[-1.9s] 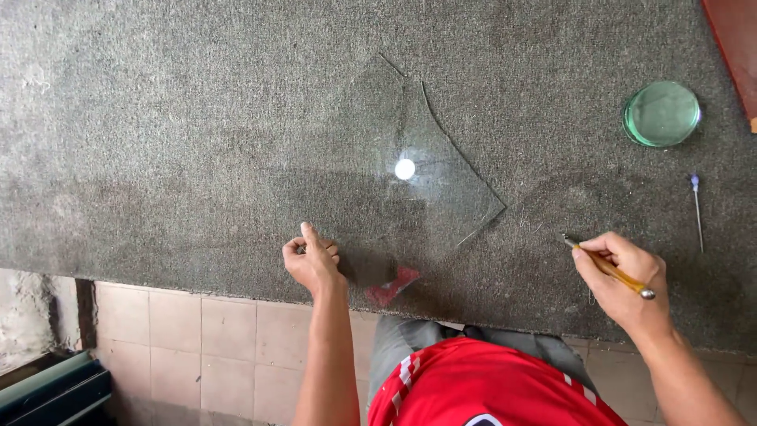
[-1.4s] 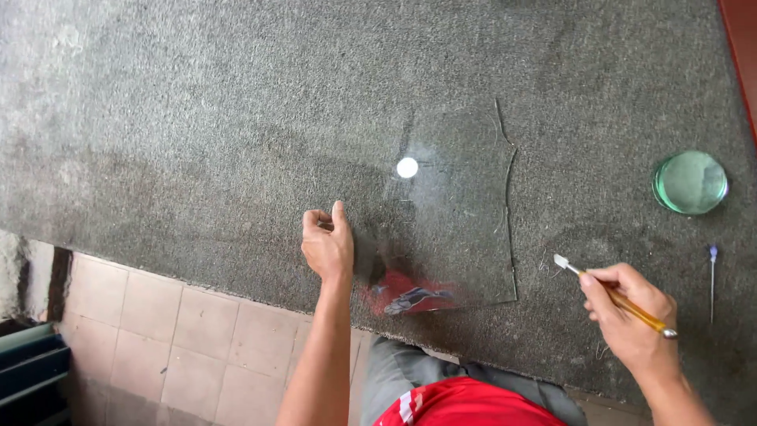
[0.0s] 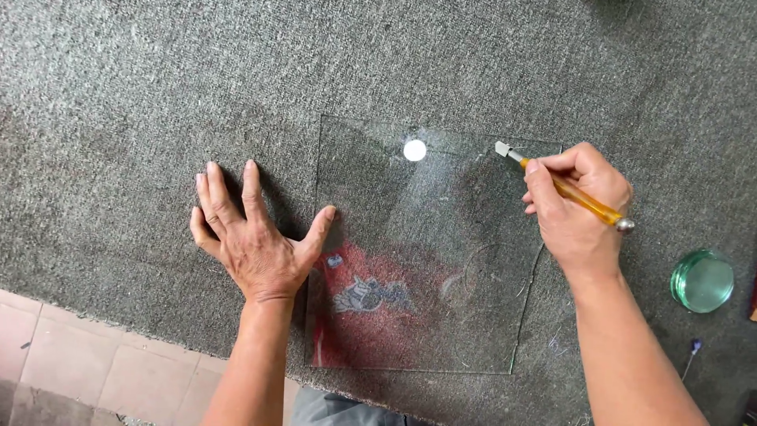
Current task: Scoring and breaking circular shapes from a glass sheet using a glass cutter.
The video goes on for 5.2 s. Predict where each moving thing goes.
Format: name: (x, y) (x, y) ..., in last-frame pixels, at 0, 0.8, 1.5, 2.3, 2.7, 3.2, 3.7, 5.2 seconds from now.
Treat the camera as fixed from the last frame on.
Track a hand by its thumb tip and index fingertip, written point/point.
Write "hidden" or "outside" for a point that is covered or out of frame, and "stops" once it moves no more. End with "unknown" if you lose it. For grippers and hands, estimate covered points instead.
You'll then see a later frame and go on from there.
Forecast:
large clear glass sheet: (426, 248) (426, 248) (426, 248) (426, 248) (426, 248) (430, 270) (379, 283) (366, 251)
yellow-handled glass cutter: (565, 187) (573, 276) (584, 265) (598, 276) (688, 268) (544, 170) (516, 322) (496, 256)
left hand: (333, 207)/(251, 163) (338, 207)/(260, 165) (337, 209)/(261, 168) (336, 211)/(258, 169) (338, 219)/(257, 184) (336, 423)/(307, 425) (299, 381)/(299, 392) (322, 394)/(327, 390)
right hand: (533, 161)/(537, 171) (542, 250)/(553, 262) (546, 243)/(564, 257) (561, 259)/(586, 271) (632, 249)/(620, 251) (531, 190)/(550, 175) (497, 333)/(519, 338) (481, 274)/(506, 263)

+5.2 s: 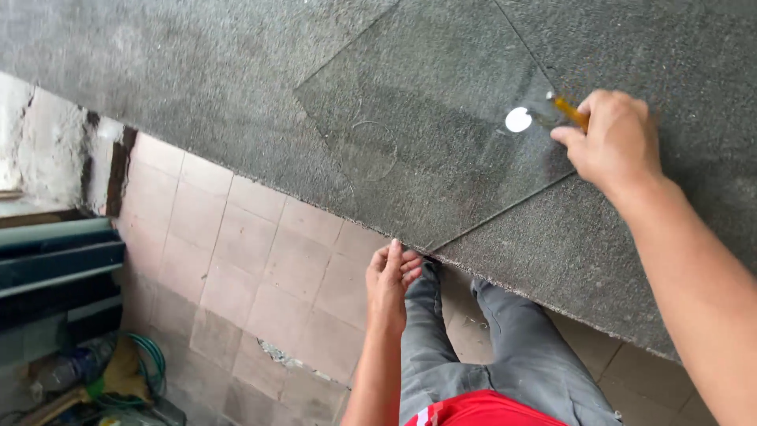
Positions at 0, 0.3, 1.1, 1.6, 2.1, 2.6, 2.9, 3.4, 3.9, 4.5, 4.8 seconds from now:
large clear glass sheet: (432, 118) (428, 143) (412, 149) (398, 154) (401, 143) (407, 161) (415, 169) (418, 168) (419, 177) (433, 180) (434, 183)
yellow-handled glass cutter: (570, 112) (610, 169) (449, 261) (428, 264) (453, 297) (492, 347) (442, 328) (426, 295) (416, 292) (389, 265) (379, 260)
left hand: (394, 244)/(400, 250) (391, 246)/(391, 260) (378, 245)/(378, 253) (379, 243)/(380, 250) (377, 244)/(378, 253) (353, 262)/(351, 271) (354, 262)/(352, 268) (356, 262)/(353, 268) (357, 264)/(356, 269) (366, 278)/(371, 283) (366, 278)/(371, 283)
right hand: (554, 134)/(583, 121) (576, 161)/(570, 179) (422, 249)/(426, 251) (403, 250)/(412, 257) (432, 284)/(448, 294) (478, 350)/(468, 360) (453, 336)/(449, 349) (428, 301)/(423, 303) (417, 293)/(411, 294) (393, 275)/(387, 262) (383, 265)/(377, 256)

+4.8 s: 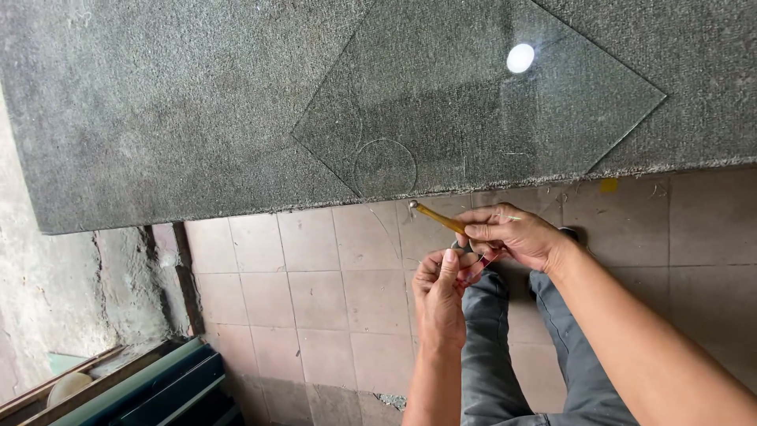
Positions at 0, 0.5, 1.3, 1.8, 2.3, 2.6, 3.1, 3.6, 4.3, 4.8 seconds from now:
large clear glass sheet: (473, 104) (470, 98) (423, 106) stops
yellow-handled glass cutter: (455, 226) (445, 234) outside outside outside outside outside outside outside outside
small glass piece with scored circle: hidden hidden (692, 218) outside outside outside outside stops
left hand: (451, 249)/(459, 254) (452, 251)/(460, 255) (646, 252)/(629, 210) outside outside outside outside outside outside outside
right hand: (463, 229)/(450, 224) (460, 239)/(442, 232) outside outside outside outside outside outside outside outside

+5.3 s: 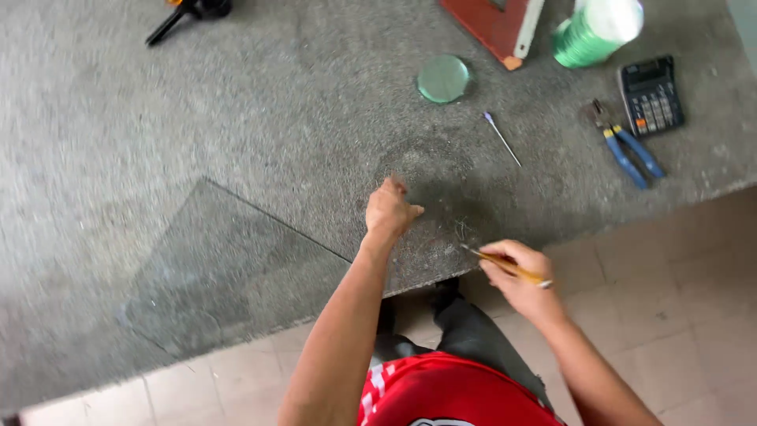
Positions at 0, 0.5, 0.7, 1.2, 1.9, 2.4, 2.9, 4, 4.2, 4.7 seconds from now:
yellow-handled glass cutter: (509, 267) (506, 337) (527, 355) (573, 379) (591, 364) (568, 342) (585, 345) (555, 344) (531, 333) (494, 311)
small glass piece with scored circle: (428, 215) (462, 297) (481, 315) (521, 341) (532, 348) (508, 345) (514, 316) (458, 278) (472, 273) (478, 263)
left hand: (424, 213)/(409, 203) (461, 284)/(455, 278) (475, 303)/(468, 298) (510, 331)/(501, 325) (519, 346)/(512, 338) (511, 349)/(508, 344) (502, 313)/(493, 306) (451, 269)/(451, 265) (463, 265)/(464, 252) (468, 265)/(491, 209)
right hand: (484, 265)/(482, 257) (521, 348)/(511, 356) (541, 361)/(533, 372) (584, 391)/(576, 398) (603, 379)/(591, 382) (582, 355)/(575, 358) (585, 356)/(574, 358) (564, 334)/(535, 326) (541, 331)/(527, 319) (515, 320)/(499, 313)

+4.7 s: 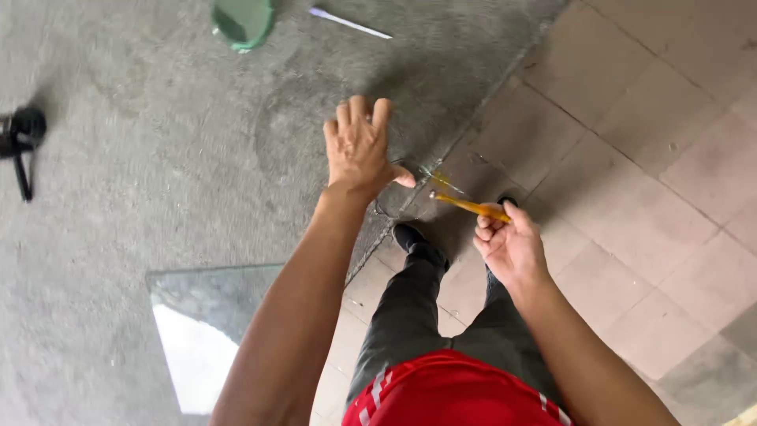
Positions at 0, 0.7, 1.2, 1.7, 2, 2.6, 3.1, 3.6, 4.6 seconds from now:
yellow-handled glass cutter: (483, 211) (490, 206) (497, 211) (531, 240) (457, 154) (399, 4) stops
small glass piece with scored circle: (402, 192) (405, 189) (411, 193) (403, 193) (340, 198) (368, 191) (374, 197) (388, 186) (390, 187)
blue-handled pliers: outside outside outside outside outside outside outside (471, 221) (468, 214)
left hand: (409, 192)/(385, 121) (410, 186)/(390, 125) (410, 186)/(392, 128) (398, 196)/(379, 178) (333, 193)/(326, 202) (348, 194)/(345, 205) (377, 193)/(343, 203) (393, 191)/(344, 195) (394, 190)/(340, 191)
right hand: (508, 207)/(487, 210) (511, 195)/(487, 198) (518, 199)/(495, 201) (547, 226)/(529, 258) (455, 156)/(465, 152) outside outside (502, 245)/(492, 239) (493, 232)/(492, 225)

